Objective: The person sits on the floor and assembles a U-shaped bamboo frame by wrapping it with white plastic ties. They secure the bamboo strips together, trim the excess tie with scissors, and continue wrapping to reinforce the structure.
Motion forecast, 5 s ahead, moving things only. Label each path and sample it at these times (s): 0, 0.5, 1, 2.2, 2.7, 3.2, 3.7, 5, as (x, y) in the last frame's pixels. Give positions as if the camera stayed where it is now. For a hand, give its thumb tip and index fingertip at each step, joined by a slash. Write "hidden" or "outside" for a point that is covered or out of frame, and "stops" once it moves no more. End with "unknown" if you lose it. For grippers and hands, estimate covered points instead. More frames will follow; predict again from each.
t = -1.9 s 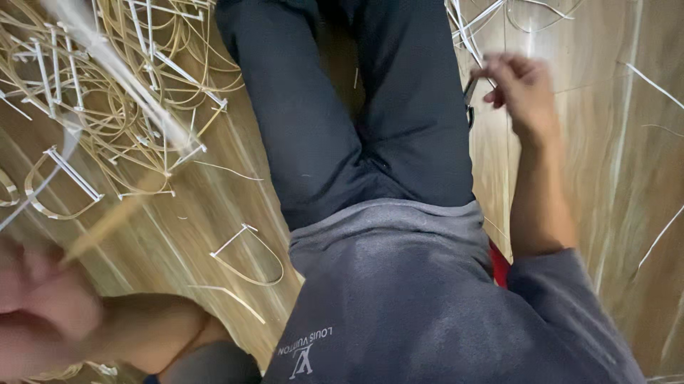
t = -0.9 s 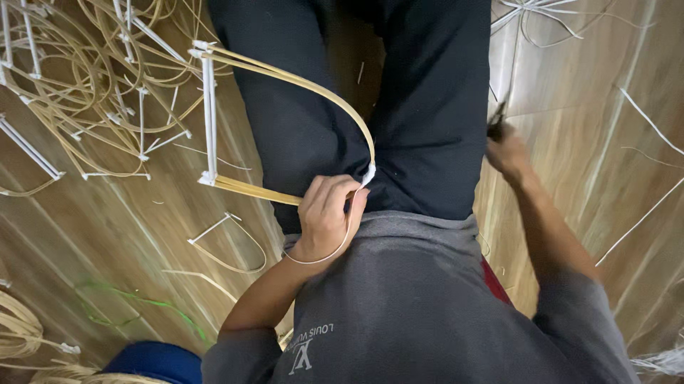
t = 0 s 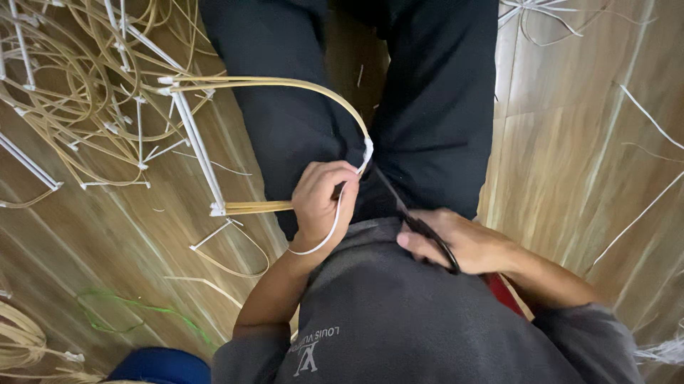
U-shaped bamboo frame with white bindings: (276, 145) (275, 145) (276, 148) (277, 151) (279, 156) (271, 164) (269, 171) (258, 156)
black scissors: (415, 222) (406, 219) (401, 226) (559, 106) hidden hidden hidden hidden
white plastic tie strip: (331, 231) (334, 232) (335, 234) (317, 228) (296, 210) (310, 200) (361, 161) (399, 150)
left hand: (357, 173)/(353, 173) (359, 174)/(354, 176) (358, 174)/(353, 180) (349, 175)/(344, 178) (340, 182)/(331, 185) (355, 176)/(360, 171) (322, 172)/(335, 170) (286, 200)/(295, 202)
right hand: (398, 239)/(409, 250) (398, 227)/(407, 251) (394, 224)/(400, 250) (517, 121)/(504, 145) (486, 90)/(488, 91) (393, 183)/(392, 154) (452, 149)/(450, 132) (409, 163)/(399, 156)

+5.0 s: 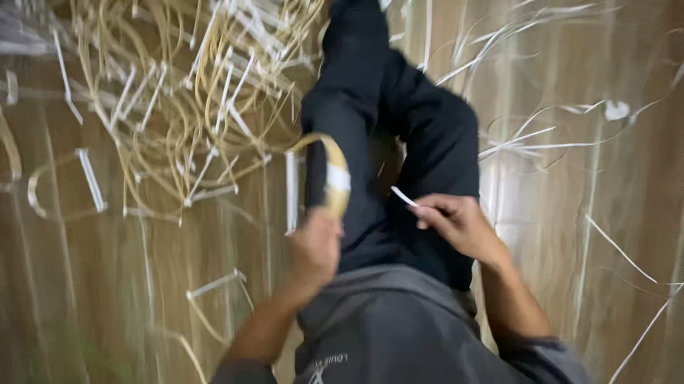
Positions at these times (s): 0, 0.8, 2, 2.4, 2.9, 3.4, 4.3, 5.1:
U-shaped bamboo frame with white bindings: (318, 187) (306, 165) (277, 146) (276, 145) (314, 138) (353, 157) stops
white plastic tie strip: (411, 203) (410, 225) (358, 193) (353, 192) (359, 198) (404, 215) (401, 209) (398, 207)
left hand: (329, 221)/(334, 226) (267, 196)/(277, 203) (230, 191)/(247, 185) (236, 195)/(254, 193) (283, 190)/(296, 197) (340, 201)/(336, 207) (348, 202)/(343, 209) (344, 200)/(344, 208)
right hand: (418, 211)/(411, 208) (304, 235)/(296, 231) (344, 199)/(354, 180) (341, 200)/(352, 176) (344, 209)/(359, 171) (362, 181)/(358, 138) (360, 177)/(351, 144) (354, 176)/(344, 149)

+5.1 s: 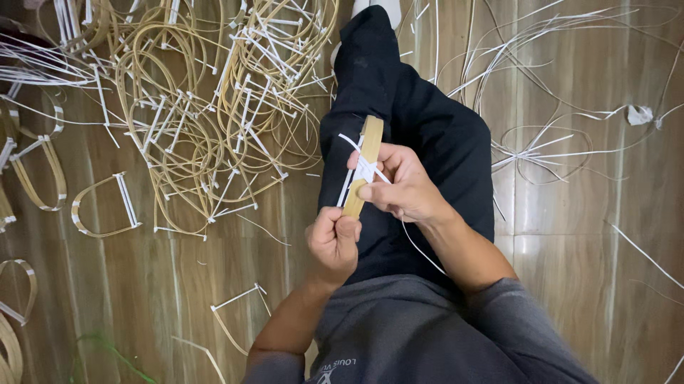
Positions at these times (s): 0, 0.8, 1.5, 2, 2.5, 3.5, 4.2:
U-shaped bamboo frame with white bindings: (363, 173) (335, 155) (340, 165) (338, 161) (349, 165) (358, 162) (425, 213)
white plastic tie strip: (404, 224) (355, 219) (355, 205) (355, 209) (355, 206) (350, 206) (357, 207)
left hand: (350, 215)/(350, 223) (317, 201)/(315, 204) (320, 201)/(320, 208) (316, 201)/(320, 206) (326, 205)/(327, 208) (318, 202)/(326, 212) (365, 230)/(366, 247)
right hand: (362, 192)/(353, 165) (373, 225)/(370, 228) (359, 215)/(364, 214) (352, 218)/(354, 219) (355, 214)/(356, 214) (368, 211)/(359, 208) (355, 203)/(349, 198)

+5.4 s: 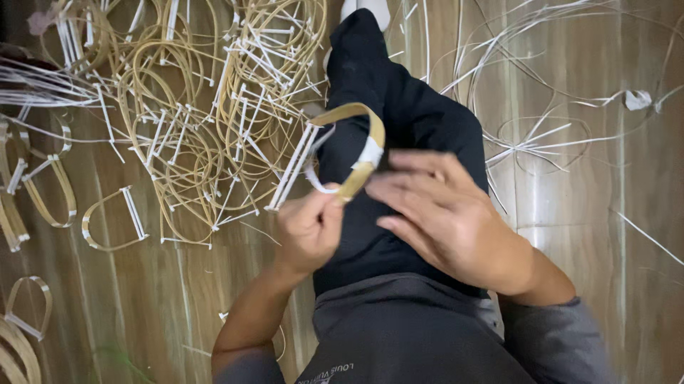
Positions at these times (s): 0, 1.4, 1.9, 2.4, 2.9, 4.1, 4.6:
U-shaped bamboo frame with white bindings: (333, 158) (357, 131) (353, 122) (366, 137) (271, 117) (356, 147) (432, 190)
white plastic tie strip: (312, 162) (256, 256) (410, 225) (419, 74) (330, 152) (381, 199) (352, 190)
left hand: (337, 198)/(341, 192) (350, 187)/(354, 181) (314, 160)/(324, 174) (333, 180)/(339, 188) (262, 167)/(269, 178) (342, 194)/(342, 201) (380, 221)/(389, 227)
right hand: (374, 224)/(366, 183) (315, 217)/(301, 211) (385, 162)/(369, 169) (402, 123)/(392, 135) (411, 154)/(395, 155) (383, 201)/(379, 208) (349, 186)/(350, 177)

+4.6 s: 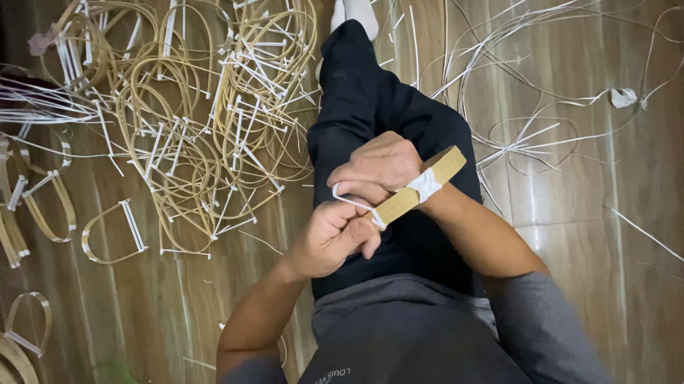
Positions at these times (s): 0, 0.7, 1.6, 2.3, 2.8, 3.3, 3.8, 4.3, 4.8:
U-shaped bamboo frame with white bindings: (419, 190) (411, 177) (305, 144) (331, 147) (214, 141) (335, 146) (414, 189) (340, 149) (275, 137)
white plastic tie strip: (340, 194) (335, 184) (270, 227) (290, 248) (305, 161) (355, 198) (341, 190) (312, 206) (309, 252)
left hand: (369, 223)/(380, 228) (369, 219)/(378, 220) (336, 190)/(331, 186) (312, 194)/(318, 206) (219, 180)/(231, 194) (337, 196)/(329, 208) (361, 220)/(372, 226) (371, 208)/(365, 198) (326, 179)/(315, 186)
right hand: (336, 190)/(336, 181) (334, 178)/(333, 169) (323, 238)/(327, 231) (338, 229)/(335, 218) (426, 174)/(416, 155) (357, 203)/(359, 199) (338, 183)/(338, 174) (339, 219)/(335, 200) (352, 227)/(348, 216)

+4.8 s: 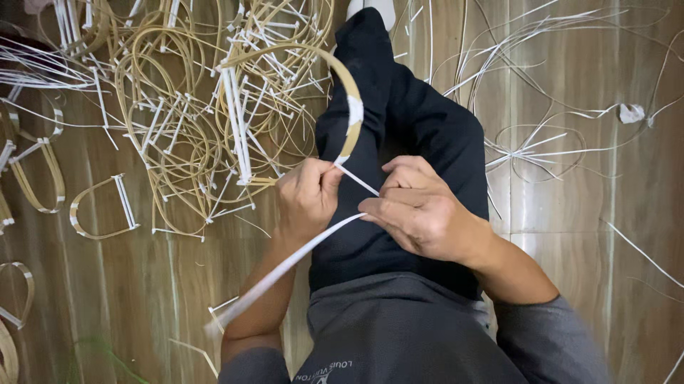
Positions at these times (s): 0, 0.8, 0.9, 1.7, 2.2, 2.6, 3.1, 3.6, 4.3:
U-shaped bamboo frame with white bindings: (294, 117) (247, 108) (316, 111) (439, 198) (348, 139) (290, 118) (343, 138) (325, 184) (318, 180)
white plastic tie strip: (318, 239) (340, 169) (343, 161) (348, 182) (285, 175) (336, 204) (338, 219) (312, 230) (307, 198)
left hand: (342, 167)/(329, 173) (246, 144)/(253, 164) (296, 160)/(294, 176) (383, 218)/(393, 230) (367, 194)/(369, 190) (329, 157)/(325, 156) (313, 193)/(316, 204) (283, 212)/(295, 226) (265, 193)/(262, 191)
right hand: (366, 219)/(365, 207) (429, 214)/(428, 169) (410, 206)/(414, 162) (353, 178)/(354, 166) (377, 217)/(374, 182) (363, 210)/(355, 201) (365, 212)/(356, 205) (338, 223)/(324, 215) (331, 242)/(317, 232)

